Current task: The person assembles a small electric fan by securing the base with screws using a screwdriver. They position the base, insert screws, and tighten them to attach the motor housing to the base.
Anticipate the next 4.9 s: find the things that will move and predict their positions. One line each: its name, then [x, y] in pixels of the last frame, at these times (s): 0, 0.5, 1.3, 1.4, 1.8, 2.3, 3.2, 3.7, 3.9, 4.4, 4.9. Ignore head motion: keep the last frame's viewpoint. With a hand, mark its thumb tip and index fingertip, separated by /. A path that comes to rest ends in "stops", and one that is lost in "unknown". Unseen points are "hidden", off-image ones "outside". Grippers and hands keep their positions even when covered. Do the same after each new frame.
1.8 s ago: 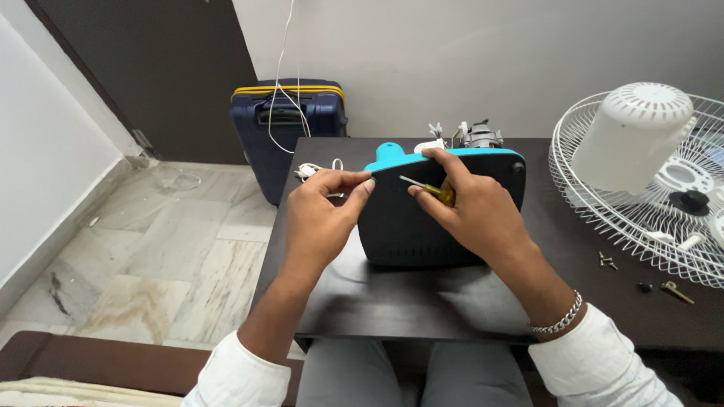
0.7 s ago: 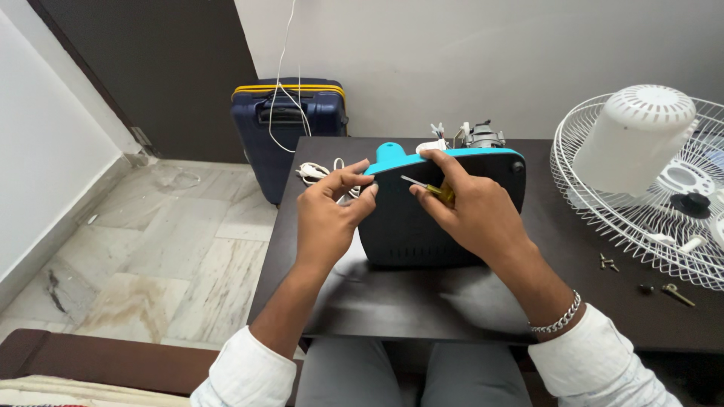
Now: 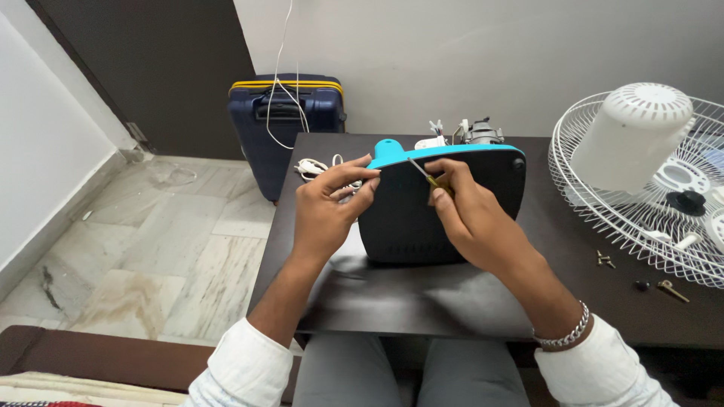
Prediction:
yellow-handled screwdriver: [433, 182] [413, 213] [409, 210] [409, 211] [406, 218] [388, 211] [385, 209] [391, 210] [389, 215] [383, 213] [382, 210]
black rubber foot with screw: [377, 175] [376, 190] [381, 184] stops
right hand: [436, 190]/[429, 163] [415, 225]/[412, 210] [408, 223]/[412, 210] [405, 221]/[409, 208] [391, 225]/[402, 199] [388, 248]/[380, 218] [390, 242]/[387, 227] [398, 239]/[395, 229] [392, 253]/[385, 246] [384, 250]/[375, 247] [383, 251]/[375, 250]

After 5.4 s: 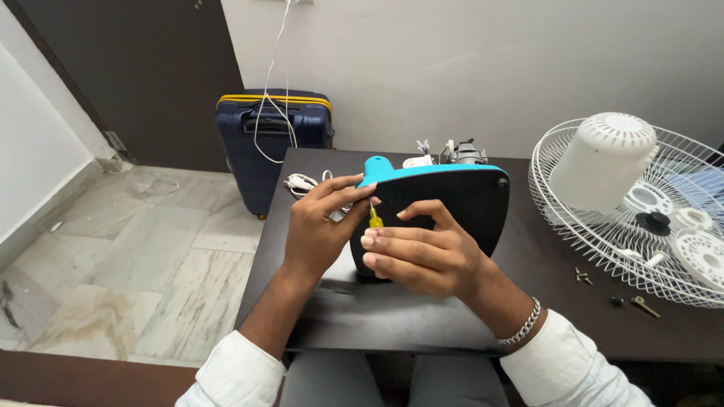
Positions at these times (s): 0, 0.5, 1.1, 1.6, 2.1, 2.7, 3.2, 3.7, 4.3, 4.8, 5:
right hand: [372, 267]/[369, 259] [382, 264]/[375, 265] [388, 251]/[392, 243] [379, 268]/[374, 264] [386, 250]/[390, 248] [381, 261]/[374, 268] [371, 272]/[374, 267] [368, 273]/[370, 274] [370, 266]/[369, 265] [380, 261]/[380, 251] [374, 255]/[372, 255]

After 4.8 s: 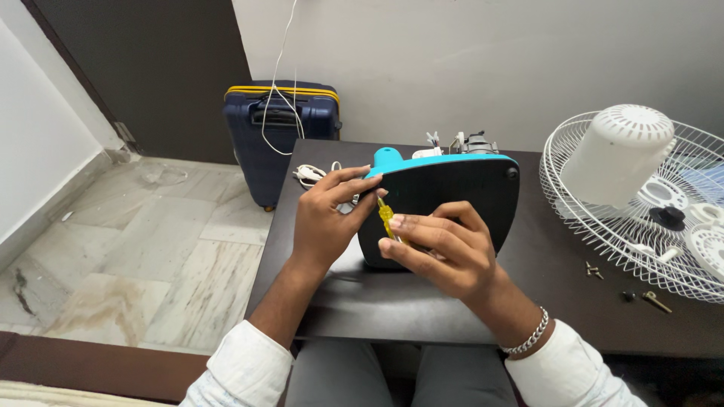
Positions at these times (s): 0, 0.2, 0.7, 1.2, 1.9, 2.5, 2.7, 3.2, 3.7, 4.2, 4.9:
yellow-handled screwdriver: [387, 219] [391, 224] [387, 225] [385, 216] [397, 213] [407, 200] [406, 204] [419, 221] [424, 229] [417, 231] [397, 213]
black rubber foot with screw: [377, 188] [377, 188] [376, 187] [377, 188] [376, 184] [389, 187] [393, 189] [384, 192] [384, 192] [384, 192] [384, 198]
left hand: [381, 195]/[378, 174] [380, 196]/[379, 176] [379, 195]/[378, 175] [379, 196]/[378, 173] [376, 193]/[378, 170] [393, 193]/[391, 173] [395, 191]/[394, 176] [400, 212]/[387, 160] [397, 214]/[384, 170] stops
right hand: [386, 253]/[387, 244] [381, 247]/[378, 247] [379, 251]/[376, 253] [383, 252]/[381, 245] [389, 235]/[401, 223] [411, 217]/[413, 196] [409, 215]/[423, 221] [417, 236]/[420, 209] [425, 243]/[423, 207] [416, 242]/[409, 209] [419, 243]/[403, 212]

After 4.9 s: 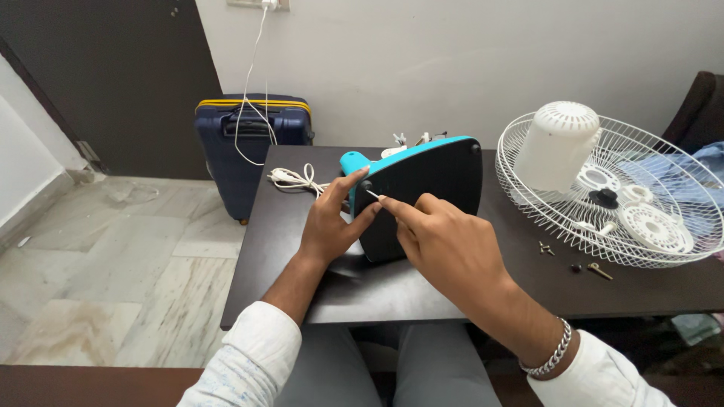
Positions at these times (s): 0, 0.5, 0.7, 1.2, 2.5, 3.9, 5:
yellow-handled screwdriver: [379, 198] [383, 194] [385, 196] [390, 203] [387, 199] [401, 210] [625, 227]
turquoise and black fan base: [416, 194] [421, 189] [421, 187] [422, 187] [419, 185] [418, 191] [508, 178]
left hand: [380, 207]/[366, 167] [380, 207]/[366, 166] [378, 206]/[366, 166] [380, 206]/[368, 166] [383, 207]/[372, 167] [380, 206]/[368, 166] [452, 198]/[450, 191]
right hand: [400, 223]/[385, 197] [403, 221]/[388, 194] [401, 220]/[387, 195] [396, 212]/[390, 197] [388, 205]/[403, 215] [409, 212]/[405, 217] [624, 234]/[608, 232]

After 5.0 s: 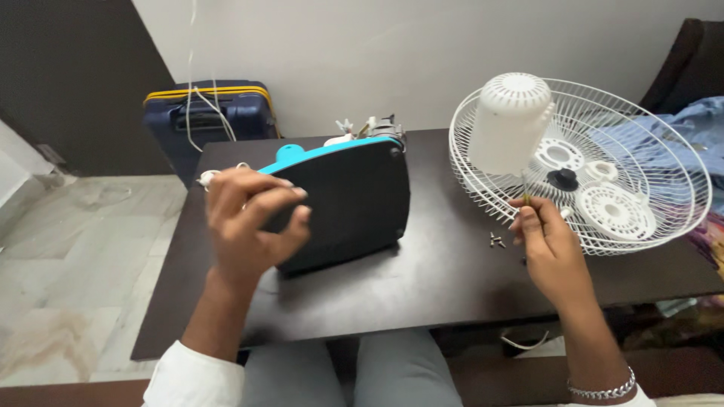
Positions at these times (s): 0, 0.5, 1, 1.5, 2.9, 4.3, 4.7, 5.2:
yellow-handled screwdriver: [526, 200] [561, 239] [549, 236] [494, 195] [284, 239] [285, 256] [290, 248] [289, 248]
turquoise and black fan base: [336, 203] [336, 203] [336, 203] [336, 203] [336, 203] [262, 203] [269, 200] [272, 196]
black rubber foot with screw: [501, 240] [501, 240] [497, 234] hidden [257, 234] [273, 249] stops
left hand: [307, 202]/[296, 197] [481, 234]/[488, 227] [503, 239]/[502, 225] [466, 227]/[471, 221] [236, 248]/[228, 235] [233, 231]/[219, 196] [244, 235]/[225, 198] [248, 238]/[224, 195]
right hand: [524, 209]/[511, 207] [540, 234]/[542, 233] [532, 231]/[532, 225] [475, 192]/[474, 190] [255, 250]/[251, 227] [267, 266]/[257, 252] [275, 261]/[270, 244] [268, 264]/[263, 249]

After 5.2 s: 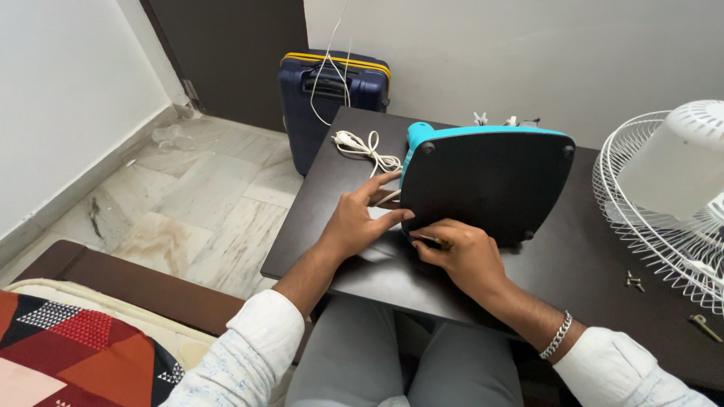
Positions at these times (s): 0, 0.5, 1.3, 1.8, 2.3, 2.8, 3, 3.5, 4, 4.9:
yellow-handled screwdriver: [439, 241] [440, 235] [444, 231] [451, 226] [443, 233] [448, 261] [450, 259] [453, 267] [451, 263] [449, 259]
left hand: [411, 217]/[400, 172] [412, 216]/[399, 168] [410, 219]/[393, 161] [415, 245]/[421, 226] [415, 243]/[420, 226] [412, 246]/[420, 229] stops
right hand: [415, 248]/[414, 233] [419, 245]/[419, 232] [421, 241]/[424, 234] [423, 234]/[433, 234] [445, 243]/[443, 224] [442, 268]/[448, 252] [450, 270]/[448, 257] [452, 276]/[461, 269] [448, 271]/[458, 265] [446, 267]/[457, 259]

